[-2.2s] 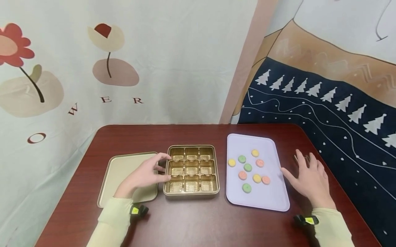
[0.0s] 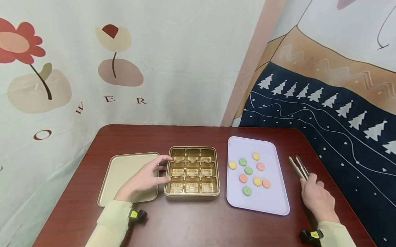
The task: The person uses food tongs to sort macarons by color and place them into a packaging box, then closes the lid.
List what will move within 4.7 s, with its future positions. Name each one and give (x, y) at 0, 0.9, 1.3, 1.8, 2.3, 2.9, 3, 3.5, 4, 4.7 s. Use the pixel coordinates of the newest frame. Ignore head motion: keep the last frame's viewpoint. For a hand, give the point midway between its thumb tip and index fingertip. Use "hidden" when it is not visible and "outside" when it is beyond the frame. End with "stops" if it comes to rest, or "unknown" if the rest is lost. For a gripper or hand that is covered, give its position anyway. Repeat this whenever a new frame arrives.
metal food tongs: (304, 176) (284, 172) (278, 176) (278, 178) (277, 178) (277, 178) (277, 176) (274, 172) (250, 168) (214, 173)
pink macaron: (260, 166) (260, 166) (260, 166) (260, 166) (260, 166) (261, 165) (260, 164) (256, 160) (232, 158) (195, 169)
right hand: (304, 180) (283, 178) (276, 179) (275, 181) (274, 182) (274, 181) (273, 180) (269, 176) (247, 171) (212, 175)

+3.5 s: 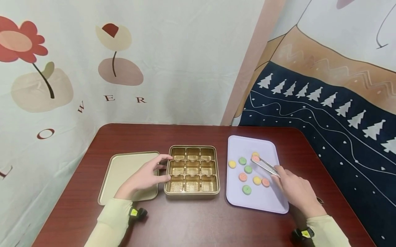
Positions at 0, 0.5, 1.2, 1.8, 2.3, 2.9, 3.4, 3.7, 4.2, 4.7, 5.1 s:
metal food tongs: (273, 171) (250, 167) (214, 172) (198, 181) (199, 180) (208, 175) (222, 170) (233, 170) (254, 172) (262, 178) (262, 183)
pink macaron: (256, 159) (232, 158) (195, 168) (178, 179) (175, 185) stops
right hand: (269, 175) (246, 170) (212, 174) (197, 182) (197, 182) (206, 176) (220, 172) (231, 172) (252, 176) (260, 184) (260, 187)

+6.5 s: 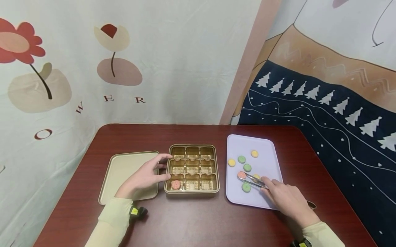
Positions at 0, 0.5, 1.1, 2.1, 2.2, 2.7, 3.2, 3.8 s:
metal food tongs: (260, 183) (259, 181) (258, 171) (230, 166) (225, 165) (204, 167) (198, 166) (198, 167)
pink macaron: (241, 175) (241, 173) (240, 161) (210, 160) (206, 160) (185, 163) (179, 166) (176, 170)
right hand: (257, 186) (257, 186) (255, 176) (227, 169) (222, 168) (202, 168) (195, 168) (194, 168)

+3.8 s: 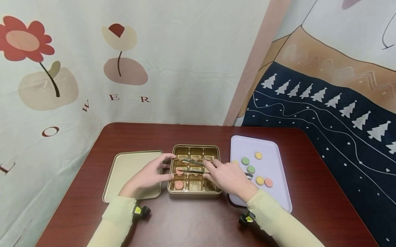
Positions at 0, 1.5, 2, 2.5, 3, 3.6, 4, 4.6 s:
metal food tongs: (202, 167) (245, 170) (260, 174) (278, 179) (288, 188) (288, 193) stops
right hand: (198, 169) (241, 173) (257, 178) (275, 183) (285, 193) (286, 199) stops

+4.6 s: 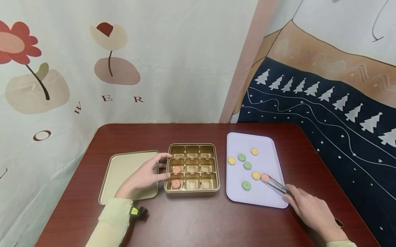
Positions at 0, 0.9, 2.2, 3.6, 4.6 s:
metal food tongs: (282, 188) (285, 179) (236, 156) (195, 149) (205, 151)
pink macaron: (265, 178) (268, 167) (217, 150) (178, 156) (178, 156)
right hand: (280, 193) (283, 183) (232, 159) (193, 151) (203, 152)

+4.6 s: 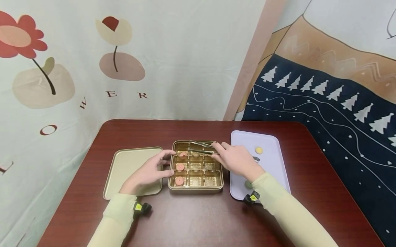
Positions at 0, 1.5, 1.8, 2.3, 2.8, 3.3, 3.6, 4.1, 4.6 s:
metal food tongs: (209, 149) (267, 154) (272, 155) (274, 158) (274, 158) (274, 158) (274, 158) (268, 155) (249, 157)
yellow macaron: (259, 150) (259, 150) (259, 150) (259, 150) (259, 150) (259, 150) (259, 149) (252, 146) (231, 150)
right hand: (207, 150) (265, 157) (270, 159) (272, 163) (271, 163) (272, 163) (271, 162) (265, 159) (247, 162)

